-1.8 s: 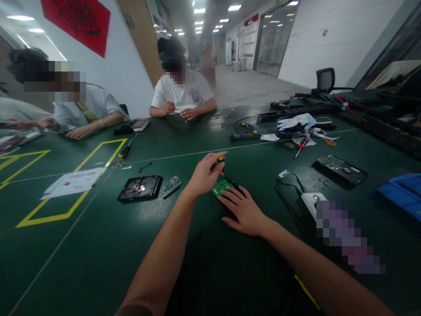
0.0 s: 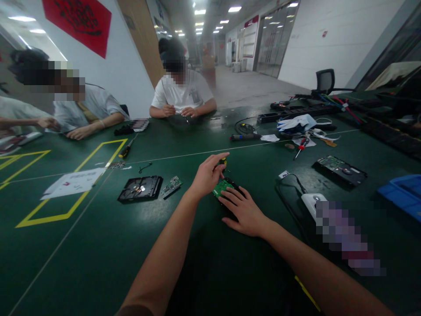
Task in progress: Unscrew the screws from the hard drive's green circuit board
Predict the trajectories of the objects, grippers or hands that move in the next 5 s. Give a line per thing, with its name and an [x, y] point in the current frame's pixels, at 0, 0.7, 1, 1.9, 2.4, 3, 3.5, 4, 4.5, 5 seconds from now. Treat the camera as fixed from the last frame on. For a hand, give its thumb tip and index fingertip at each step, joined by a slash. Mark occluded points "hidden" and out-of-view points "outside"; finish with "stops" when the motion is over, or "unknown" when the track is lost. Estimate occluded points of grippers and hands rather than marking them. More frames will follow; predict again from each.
yellow and black screwdriver: [222, 164] [215, 162] [215, 163] [221, 164] [219, 164] [217, 165] [220, 165] [213, 164] [215, 163] [216, 164]
left hand: [223, 165]/[229, 154] [221, 162]/[224, 152] [224, 163]/[224, 158] [223, 165]/[229, 156] [221, 165]/[229, 158] [226, 166]/[227, 165] [220, 161]/[225, 159] [221, 161]/[222, 164] [221, 161]/[225, 159] [226, 165]/[221, 163]

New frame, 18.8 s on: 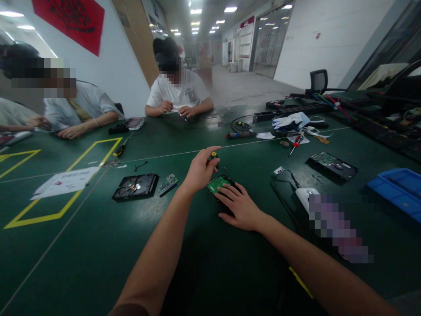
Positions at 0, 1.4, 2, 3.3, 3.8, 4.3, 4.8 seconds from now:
left hand: [217, 159]/[221, 148] [220, 161]/[226, 154] [219, 162]/[222, 154] [220, 162]/[220, 156] [217, 159]/[223, 151] [222, 162]/[219, 157] [221, 162]/[219, 158]

